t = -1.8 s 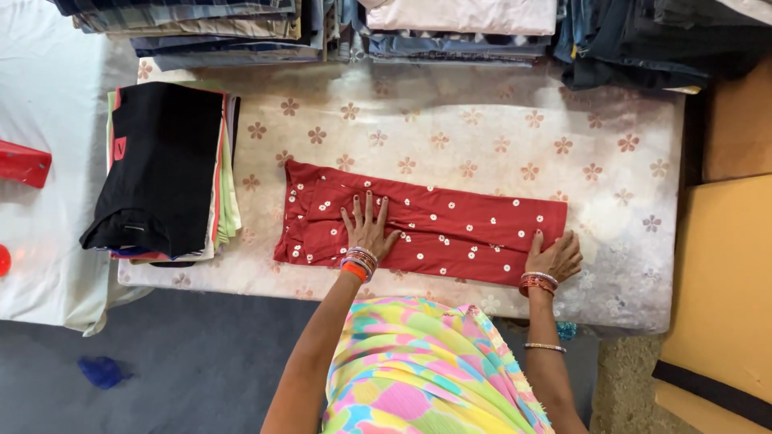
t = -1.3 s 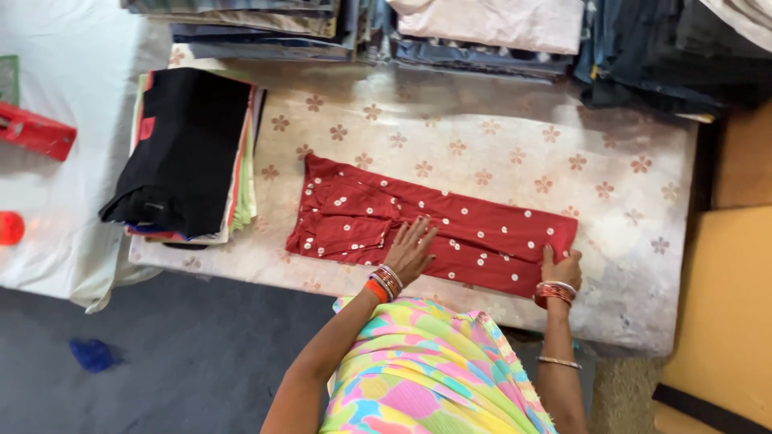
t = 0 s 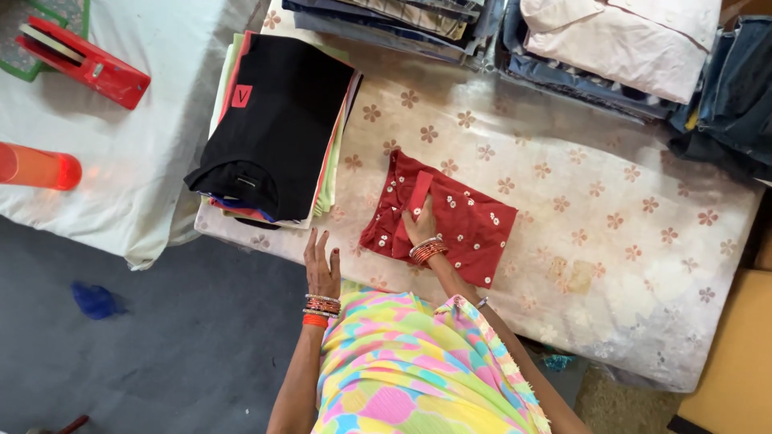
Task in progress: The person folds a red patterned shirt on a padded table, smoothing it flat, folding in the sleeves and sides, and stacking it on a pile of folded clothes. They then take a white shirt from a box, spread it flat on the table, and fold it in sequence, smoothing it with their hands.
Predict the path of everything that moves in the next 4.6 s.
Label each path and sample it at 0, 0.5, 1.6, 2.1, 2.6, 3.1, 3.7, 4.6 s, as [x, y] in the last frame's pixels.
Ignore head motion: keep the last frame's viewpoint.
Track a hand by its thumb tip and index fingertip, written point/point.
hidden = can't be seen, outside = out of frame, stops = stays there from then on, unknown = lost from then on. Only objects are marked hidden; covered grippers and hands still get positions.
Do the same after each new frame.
red floral MANGO T-shirt: [442, 219] [448, 223] [499, 238] [530, 242] [533, 235] stops
left hand: [336, 249]/[326, 233] [355, 234]/[351, 216] [459, 186]/[457, 184] [485, 181]/[485, 180] [489, 275]/[493, 265] [466, 266]/[470, 264] [457, 263]/[464, 260] [489, 178]/[493, 173]
right hand: [405, 209]/[424, 189] [403, 223]/[408, 202] [574, 221]/[571, 220] [592, 275]/[598, 264] [579, 292]/[587, 286] [586, 293]/[589, 288] [582, 297]/[581, 291] [540, 264]/[562, 240]

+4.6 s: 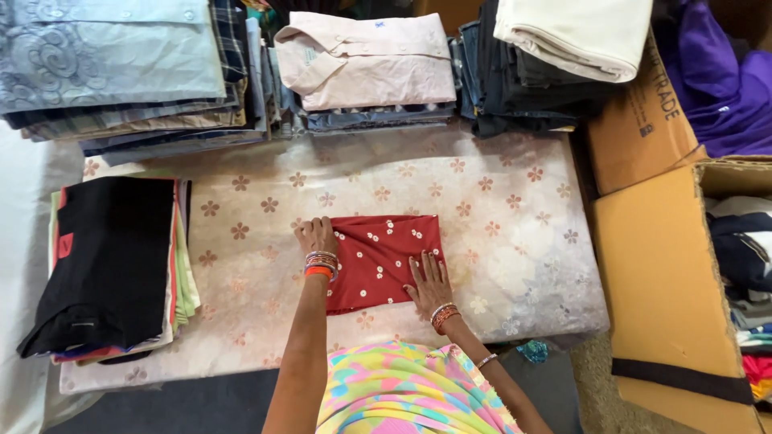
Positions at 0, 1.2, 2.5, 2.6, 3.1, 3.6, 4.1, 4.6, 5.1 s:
red floral MANGO T-shirt: [381, 262] [383, 261] [378, 260] [378, 260] [378, 262] [379, 259] [377, 261] [383, 261] [365, 262]
left hand: [324, 229]/[326, 223] [356, 230]/[357, 209] [369, 299]/[353, 269] [360, 308]/[344, 278] [388, 262]/[375, 235] [335, 232]/[319, 209] [340, 240]/[323, 217] [364, 302]/[368, 296] [358, 278]/[381, 282]
right hand: [405, 284]/[413, 254] [415, 228]/[417, 213] [416, 280]/[428, 255] [430, 284]/[442, 259] [390, 263]/[396, 236] [422, 220]/[452, 201] [429, 231]/[454, 210] [434, 250]/[447, 248] [398, 265]/[395, 257]

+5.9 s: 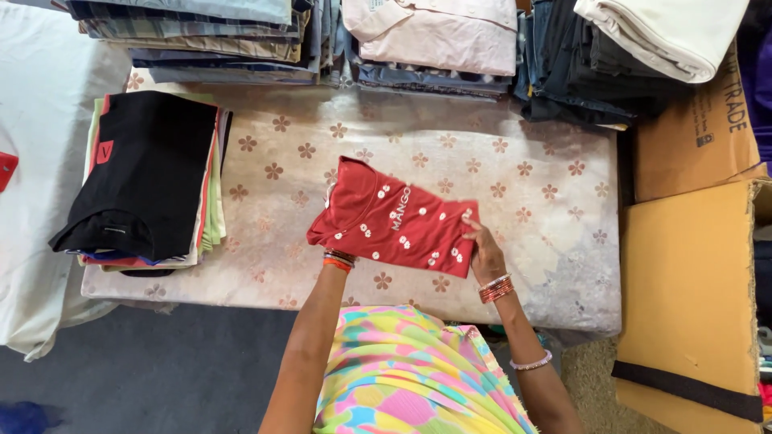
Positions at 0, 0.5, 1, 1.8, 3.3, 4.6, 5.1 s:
left hand: [351, 207]/[360, 196] [311, 227]/[326, 226] [335, 249]/[333, 241] [330, 247]/[321, 238] [403, 208]/[405, 181] [343, 161]/[338, 153] [391, 207]/[371, 174]
right hand: [478, 242]/[469, 234] [460, 252]/[466, 249] [454, 255]/[463, 255] [458, 256]/[466, 253] [429, 213]/[451, 194] [441, 202]/[465, 182] [419, 236]/[437, 210]

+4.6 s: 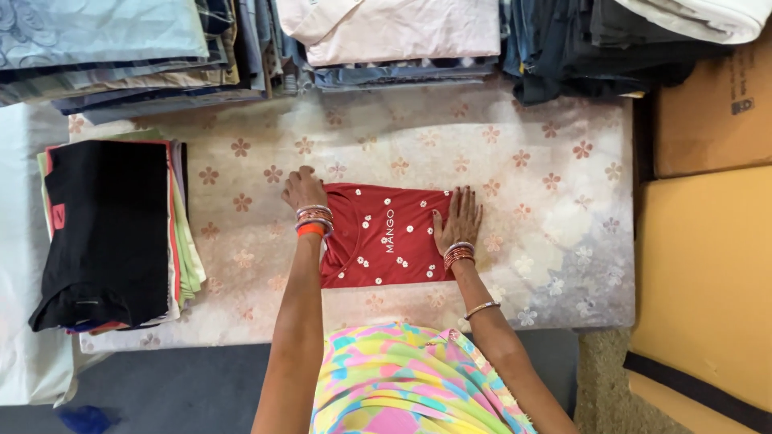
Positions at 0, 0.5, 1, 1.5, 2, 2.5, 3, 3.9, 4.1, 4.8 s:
red floral MANGO T-shirt: [386, 235] [392, 238] [392, 236] [398, 236] [393, 239] [397, 230] [395, 239] [402, 276] [380, 289] [177, 339]
left hand: [323, 179]/[315, 171] [381, 224]/[354, 191] [379, 215]/[358, 190] [376, 207]/[350, 177] [397, 283]/[395, 254] [378, 286]/[370, 257] [369, 310]/[367, 288] [390, 305]/[412, 298] [330, 315]/[356, 298] [117, 373]/[142, 329]
right hand: [436, 210]/[460, 185] [415, 252]/[431, 222] [419, 243]/[438, 212] [443, 211]/[477, 188] [433, 269]/[450, 241] [453, 262]/[478, 244] [450, 238]/[467, 234] [427, 283]/[432, 254] [411, 303]/[417, 267] [222, 298]/[215, 262]

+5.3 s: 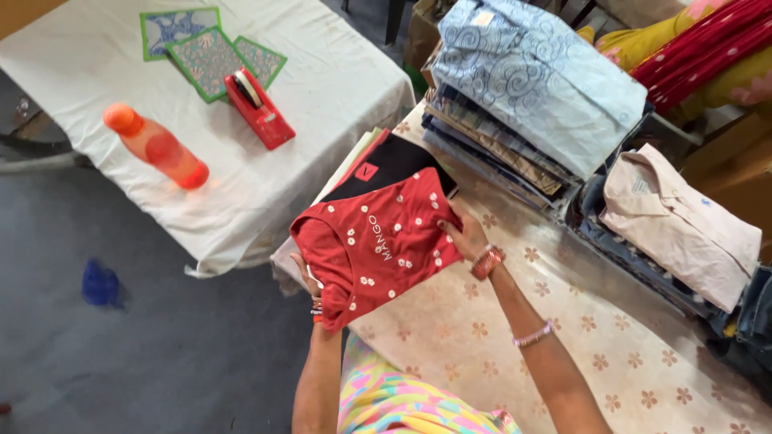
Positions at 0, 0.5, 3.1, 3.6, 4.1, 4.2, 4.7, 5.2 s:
red floral MANGO T-shirt: [376, 244] [354, 202] hidden hidden [382, 196] stops
left hand: [289, 253]/[319, 227] [270, 236]/[303, 216] unknown
right hand: [439, 220]/[442, 199] [434, 164]/[433, 146] outside unknown

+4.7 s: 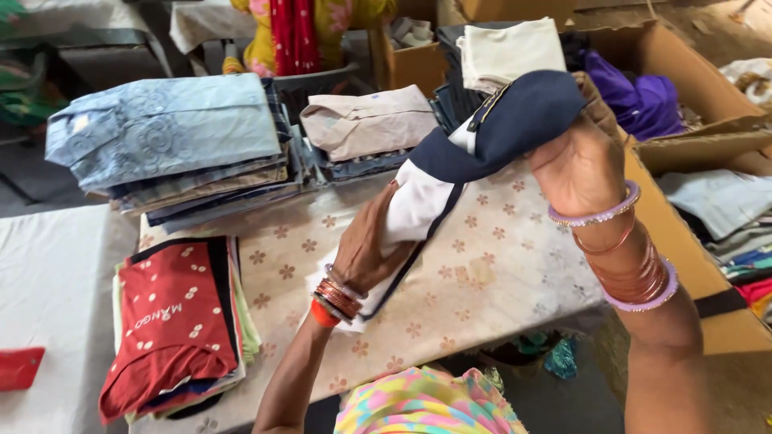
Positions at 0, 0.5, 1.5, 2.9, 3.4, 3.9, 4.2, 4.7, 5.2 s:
white polo shirt with navy trim: [440, 181] [463, 199] [475, 231] [583, 190] [674, 247] [424, 236] [416, 250] [404, 262] [412, 246]
left hand: [415, 251]/[394, 185] [404, 209]/[404, 213] [492, 223]/[492, 224] [384, 186]/[396, 165] [568, 306]/[568, 300] [363, 342]/[364, 339] [356, 355]/[340, 356] [359, 377]/[350, 378] [378, 367]/[371, 368]
right hand: [565, 104]/[565, 90] [591, 121]/[578, 94] [517, 226]/[517, 212] unknown

